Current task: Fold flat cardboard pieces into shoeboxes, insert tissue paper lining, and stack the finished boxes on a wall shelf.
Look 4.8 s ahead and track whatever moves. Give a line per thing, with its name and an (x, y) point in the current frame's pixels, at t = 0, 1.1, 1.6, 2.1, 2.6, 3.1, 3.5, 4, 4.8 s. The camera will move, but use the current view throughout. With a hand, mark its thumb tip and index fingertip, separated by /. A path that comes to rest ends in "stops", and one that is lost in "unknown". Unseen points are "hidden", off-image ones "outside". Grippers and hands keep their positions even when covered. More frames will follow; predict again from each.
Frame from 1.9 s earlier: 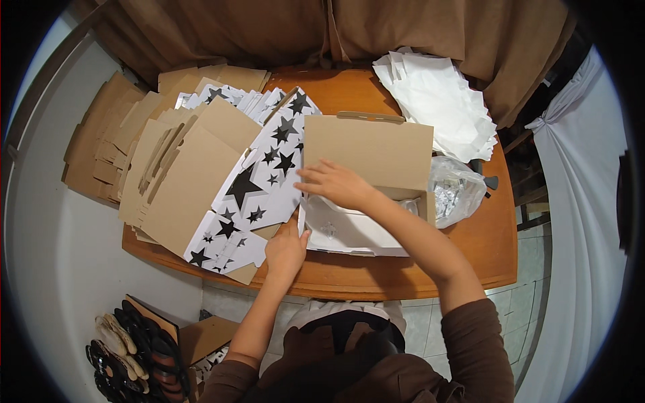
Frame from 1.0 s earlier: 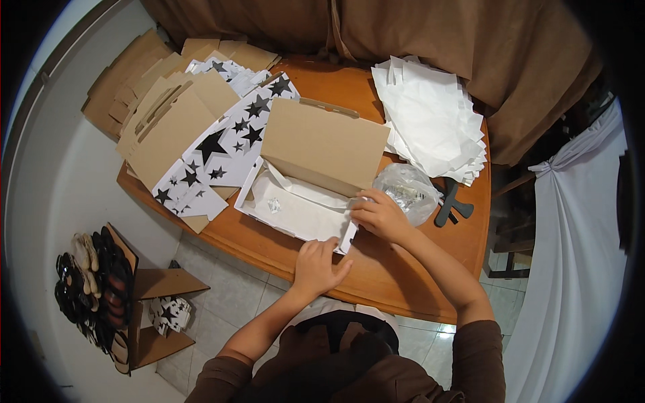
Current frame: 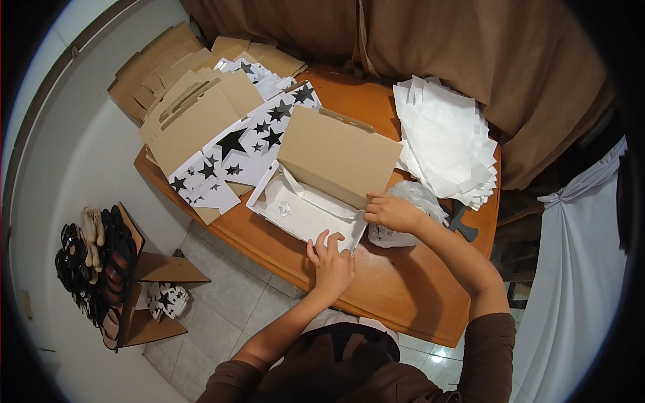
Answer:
star-patterned cardboard shoebox: (321, 186) (327, 188) (327, 188) (325, 189) (322, 189) (312, 186) (298, 198) (310, 199) (314, 201)
left hand: (352, 259)/(346, 260) (286, 226)/(288, 217) (290, 228)/(297, 216) (287, 232)/(296, 220) (320, 123)/(326, 97) (301, 138)/(304, 119) (276, 165)/(278, 161) (271, 199)/(286, 195) (273, 217)/(286, 205)
right hand: (375, 218)/(374, 218) (306, 233)/(309, 228) (292, 240)/(293, 233) (300, 240)/(305, 236) (381, 148)/(379, 121) (362, 164)/(362, 141) (335, 202)/(339, 181) (320, 240)/(312, 216) (318, 244)/(311, 226)

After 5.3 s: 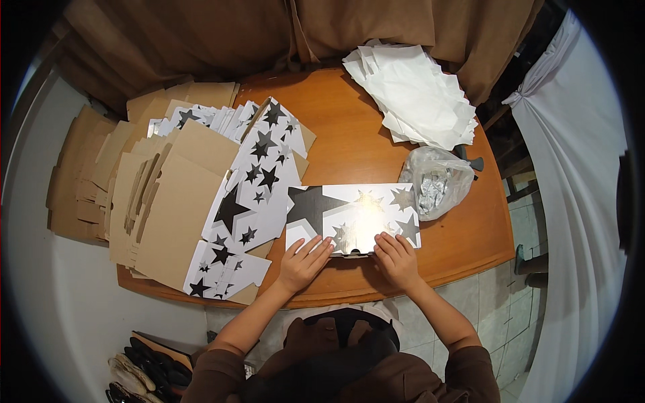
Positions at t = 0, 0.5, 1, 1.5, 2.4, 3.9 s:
left hand: (325, 256)/(330, 246) (324, 257)/(329, 249) (325, 259)/(328, 253) (329, 257)/(329, 252) (344, 261)/(346, 257) (356, 253)/(354, 245)
right hand: (380, 257)/(378, 247) (382, 256)/(378, 248) (380, 260)/(373, 248) (376, 257)/(373, 249) (366, 266)/(364, 257) (368, 237)/(367, 223)

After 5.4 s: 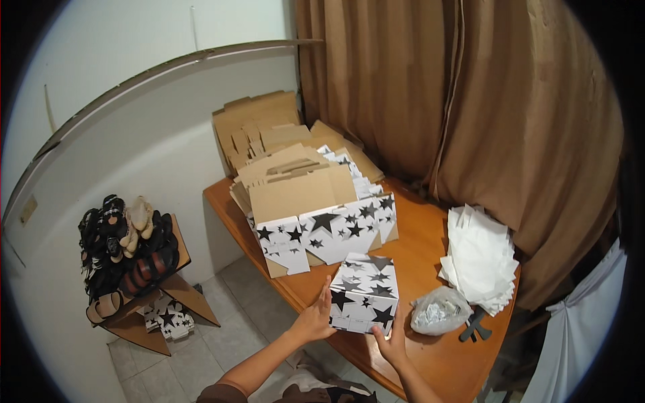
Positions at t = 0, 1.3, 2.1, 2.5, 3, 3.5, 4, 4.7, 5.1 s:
star-patterned cardboard shoebox: (364, 292) (155, 54) (185, 37) (202, 35) (207, 42) (200, 45) (207, 41) stops
left hand: (337, 325)/(332, 289) (143, 99)/(147, 66) (170, 57)/(176, 27) (190, 53)/(195, 25) (201, 53)/(201, 31) (193, 56)/(182, 42) (199, 45)/(192, 29) (213, 67)/(206, 53) (228, 149)/(226, 132)
right hand: (372, 329)/(396, 302) (183, 76)/(156, 68) (203, 46)/(183, 29) (218, 43)/(201, 27) (229, 41)/(213, 31) (211, 45)/(208, 32) (216, 45)/(220, 33) (217, 59)/(223, 48) (233, 139)/(236, 123)

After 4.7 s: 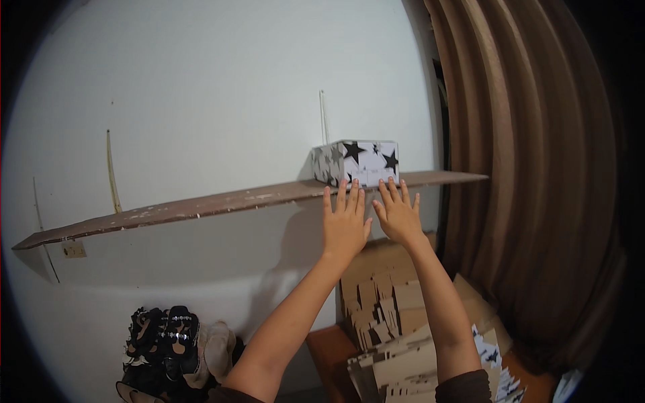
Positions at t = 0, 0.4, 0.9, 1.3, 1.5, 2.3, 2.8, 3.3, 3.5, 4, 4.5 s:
left hand: (370, 218)/(360, 190) (374, 349)/(375, 325) outside outside outside outside outside unknown
right hand: (375, 204)/(382, 182) (383, 337)/(391, 315) outside outside outside unknown

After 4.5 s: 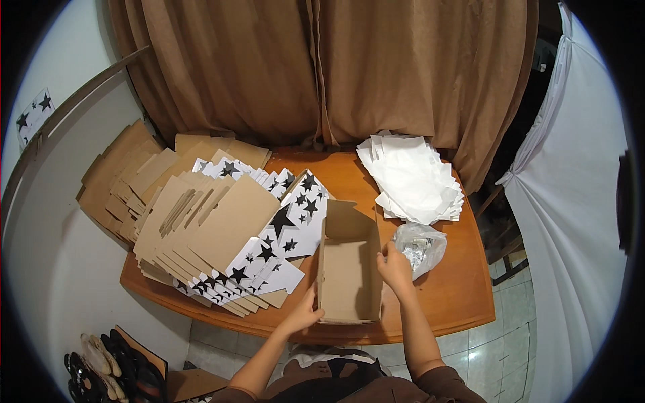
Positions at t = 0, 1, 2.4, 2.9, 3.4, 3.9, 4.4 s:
left hand: (323, 312)/(317, 278) (315, 302)/(294, 277) (345, 293)/(341, 289) (350, 285)/(347, 286) (340, 224)/(344, 196) (336, 251)/(345, 243) (345, 251)/(350, 235)
right hand: (378, 253)/(385, 253) (348, 269)/(357, 247) (358, 272)/(357, 258) (363, 270)/(359, 256) (351, 264)/(359, 257) (349, 267)/(359, 258) (350, 270)/(361, 256)

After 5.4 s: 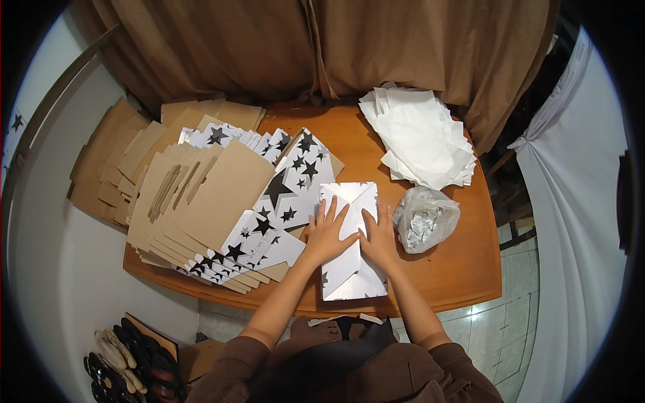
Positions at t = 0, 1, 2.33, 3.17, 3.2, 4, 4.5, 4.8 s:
star-patterned cardboard shoebox: (352, 242) (347, 242) (359, 225) (378, 266) (377, 270) (351, 270) (353, 246) (351, 244)
left hand: (358, 236)/(345, 206) (342, 235)/(341, 215) (337, 264)/(332, 239) (361, 311)/(368, 306) (363, 312)/(370, 307) (354, 310)/(355, 308) (369, 300)/(367, 295) (304, 255)/(286, 239)
right hand: (361, 230)/(366, 210) (366, 235)/(361, 218) (392, 245)/(387, 238) (406, 300)/(409, 280) (406, 297)/(409, 278) (389, 248)/(411, 225) (397, 214)/(408, 211) (360, 260)/(352, 246)

